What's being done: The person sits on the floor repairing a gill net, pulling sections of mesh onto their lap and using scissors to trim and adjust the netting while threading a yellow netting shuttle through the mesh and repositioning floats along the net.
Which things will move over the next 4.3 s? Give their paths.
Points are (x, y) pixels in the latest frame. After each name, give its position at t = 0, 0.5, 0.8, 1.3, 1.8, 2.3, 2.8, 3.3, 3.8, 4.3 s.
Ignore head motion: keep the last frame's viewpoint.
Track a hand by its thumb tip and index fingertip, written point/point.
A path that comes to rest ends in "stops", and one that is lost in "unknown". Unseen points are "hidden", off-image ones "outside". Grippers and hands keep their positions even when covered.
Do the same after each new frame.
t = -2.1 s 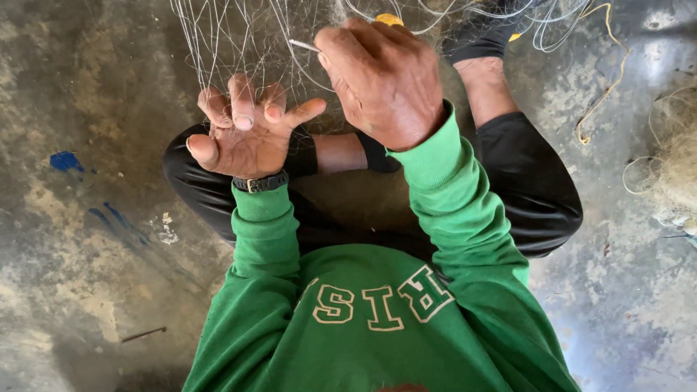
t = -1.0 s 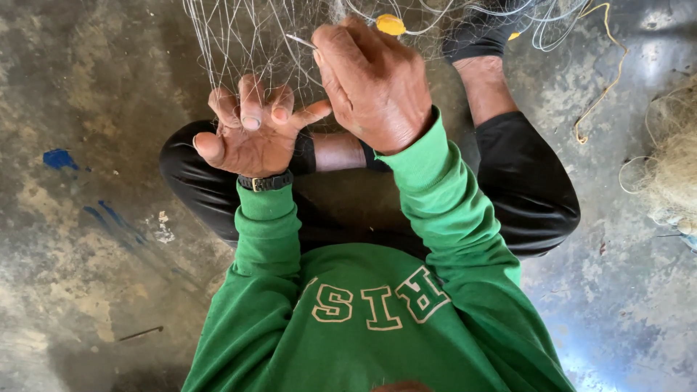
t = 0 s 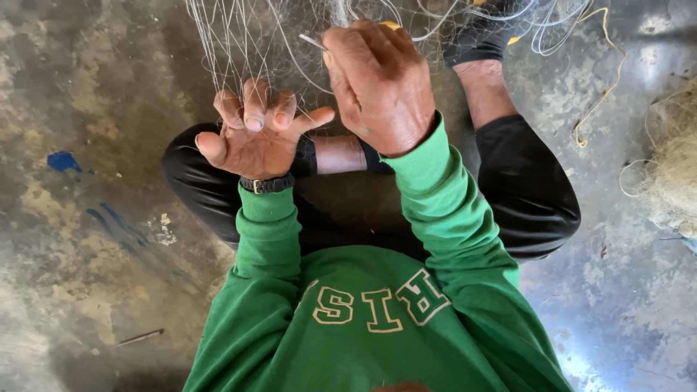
red-handled scissors: (319, 45) (316, 25) (312, 15) (303, 11) (296, 6) (309, 21) (293, 0) outside outside (263, 4)
gill net with yellow floats: (289, 33) (285, 32) (286, 34) (284, 34) (284, 36) (287, 34) (269, 17) (270, 14) (256, 17) (263, 20)
left hand: (203, 138)/(235, 131) (204, 141)/(235, 136) (203, 141)/(236, 136) (205, 143)/(238, 137) (209, 140)/(241, 135) (209, 130)/(242, 132) (196, 127)/(228, 125) (198, 126)/(230, 126) (187, 130)/(220, 130) (186, 131)/(220, 131)
right hand: (334, 47)/(333, 48) (331, 28)/(334, 34) (329, 16)/(331, 22) (328, 5)/outside (336, 5)/outside (338, 27)/(326, 19) (308, 4)/(316, 10) outside/(306, 9) outside/(292, 15) (293, 4)/(293, 19)

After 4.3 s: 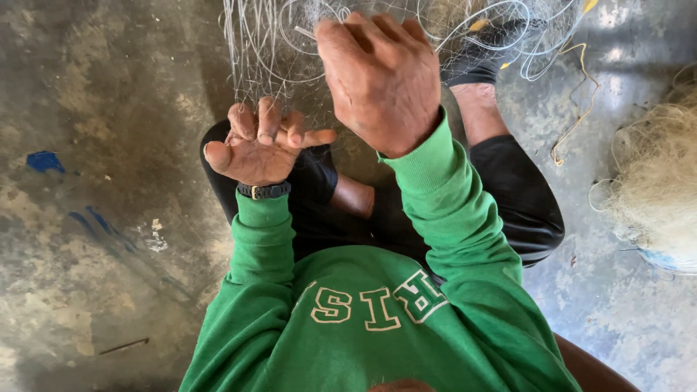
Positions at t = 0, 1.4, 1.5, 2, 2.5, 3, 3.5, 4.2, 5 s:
red-handled scissors: (310, 34) (335, 52) (335, 52) (345, 58) (335, 124) (331, 111) (346, 113) (326, 97) (309, 92)
gill net with yellow floats: (298, 44) (308, 50) (308, 51) (307, 51) (302, 46) (294, 49) (297, 52) (319, 57) (312, 60)
left hand: (215, 147)/(247, 147) (214, 158)/(248, 158) (215, 158)/(249, 159) (221, 160)/(251, 156) (228, 166)/(256, 152) (230, 166)/(259, 154) (229, 165)/(259, 158) (230, 169)/(256, 149) (245, 173)/(263, 152)
right hand: (338, 36)/(337, 50) (343, 58)/(350, 70) (345, 59)/(350, 70) (354, 63)/(363, 84) (312, 89)/(327, 98) (308, 63)/(323, 77) (316, 61)/(336, 83) (334, 94)/(347, 105) (341, 93)/(340, 110)

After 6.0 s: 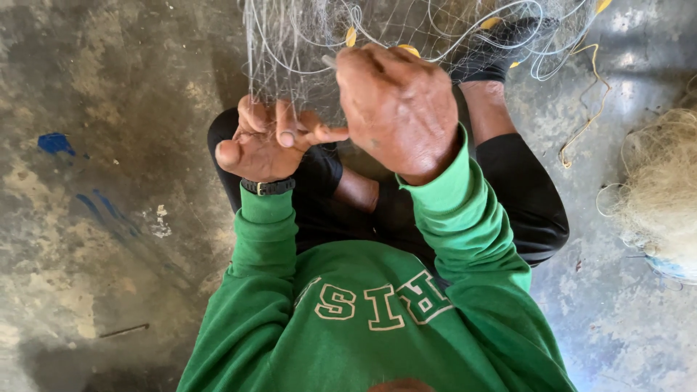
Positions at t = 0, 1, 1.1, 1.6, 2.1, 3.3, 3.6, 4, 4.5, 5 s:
red-handled scissors: (332, 63) (359, 98) (355, 103) (342, 97) (349, 93) (366, 103) (358, 97) (376, 96) (347, 19) (337, 21)
gill net with yellow floats: (319, 39) (319, 31) (316, 32) (311, 35) (312, 34) (323, 19) (320, 11) (325, 15) (326, 26) (326, 28)
left hand: (230, 149)/(262, 133) (247, 148)/(267, 130) (246, 147)/(267, 129) (254, 157)/(274, 135) (263, 160)/(281, 134) (241, 141)/(263, 127) (255, 157)/(273, 130) (235, 148)/(262, 131) (226, 140)/(260, 134) (231, 142)/(264, 129)
right hand: (332, 95)/(363, 89) (343, 50)/(350, 65) (343, 54)/(347, 69) (336, 42)/(345, 55) (335, 30)/(348, 49) (346, 61)/(363, 72) (333, 51)/(357, 66) (363, 51)/(363, 56) (352, 11)/(369, 21) (345, 12)/(361, 20)

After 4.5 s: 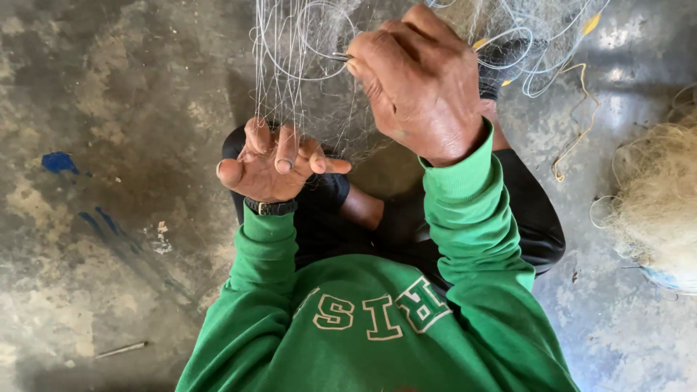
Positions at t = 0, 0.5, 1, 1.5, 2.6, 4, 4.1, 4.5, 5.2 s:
red-handled scissors: (344, 58) (335, 60) (329, 61) (414, 76) (475, 182) (435, 199) (437, 195) (434, 197) (398, 199)
gill net with yellow floats: (325, 61) (324, 63) (320, 62) (337, 76) (427, 135) (412, 130) (411, 130) (405, 124) (394, 119)
left hand: (229, 168)/(262, 162) (234, 169)/(266, 158) (232, 173)/(264, 160) (226, 162)/(257, 144) (333, 158)/(344, 149) (305, 159)/(337, 154) (303, 159)/(335, 153) (287, 156)/(315, 159) (262, 163)/(298, 169)
right hand: (349, 51)/(364, 59) (343, 53)/(357, 59) (333, 59)/(346, 61) (414, 67)/(401, 62) (485, 180)/(468, 170) (446, 206)/(435, 192) (446, 204)/(434, 192) (445, 205)/(438, 195) (409, 207)/(399, 198)

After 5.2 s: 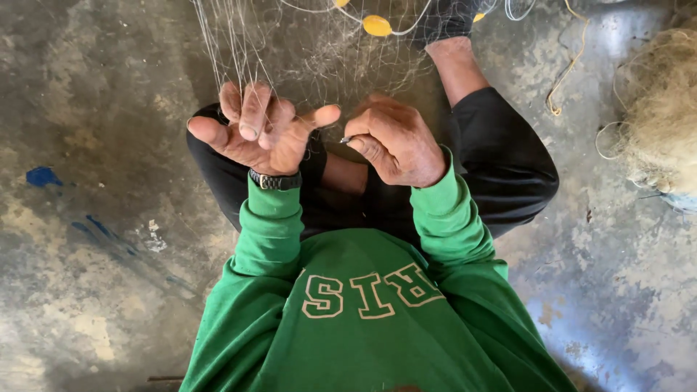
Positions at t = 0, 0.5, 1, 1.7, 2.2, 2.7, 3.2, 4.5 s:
red-handled scissors: (346, 139) (379, 128) (317, 129) (350, 100) (356, 137) (331, 141) (339, 241) (271, 57)
gill net with yellow floats: (321, 49) (306, 45) (288, 51) (293, 51) (309, 55) (304, 49) (284, 49) (260, 37)
left hand: (194, 123)/(231, 122) (177, 136)/(212, 140) (151, 146)/(168, 108) (149, 161)/(176, 131) (153, 143)/(179, 119) (158, 140)/(180, 118) (144, 126)/(165, 117) (134, 146)/(174, 139)
right hand: (355, 144)/(351, 141) (387, 123)/(376, 121) (321, 126)/(330, 122) (318, 87)/(318, 96) (319, 119)/(322, 116) (298, 117)/(293, 119) (336, 211)/(315, 234) (284, 67)/(280, 58)

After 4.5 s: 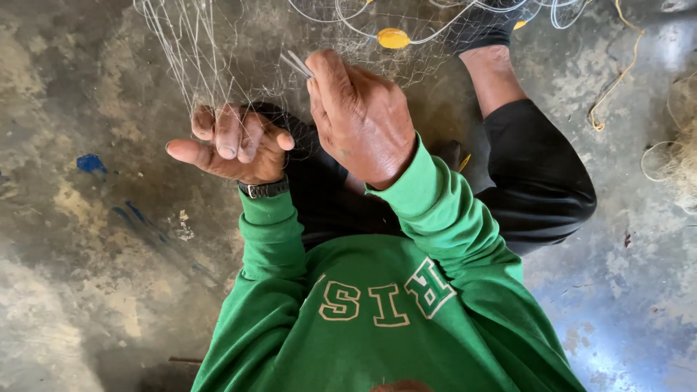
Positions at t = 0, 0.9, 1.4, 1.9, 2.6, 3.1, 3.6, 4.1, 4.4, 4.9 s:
red-handled scissors: (303, 69) (302, 64) (298, 70) (291, 59) (313, 47) (379, 125) (410, 138) (388, 146) (382, 148) (379, 137)
gill net with yellow floats: (294, 46) (293, 43) (290, 44) (282, 49) (281, 52) (332, 62) (371, 72) (363, 71) (360, 71) (346, 68)
left hand: (171, 146)/(207, 142) (173, 149)/(209, 149) (170, 150)/(207, 152) (172, 154)/(207, 150) (165, 150)/(199, 146) (209, 131)/(215, 107) (279, 114)/(263, 107) (264, 111)/(241, 117) (245, 115)/(228, 108) (255, 96)/(235, 112)
right hand: (315, 79)/(311, 71) (321, 75)/(318, 75) (312, 78)/(314, 81) (304, 70)/(302, 70) (327, 63)/(324, 64) (382, 133)/(381, 129) (416, 143)/(402, 141) (396, 149)/(385, 144) (392, 153)/(381, 147) (386, 142)/(380, 138)

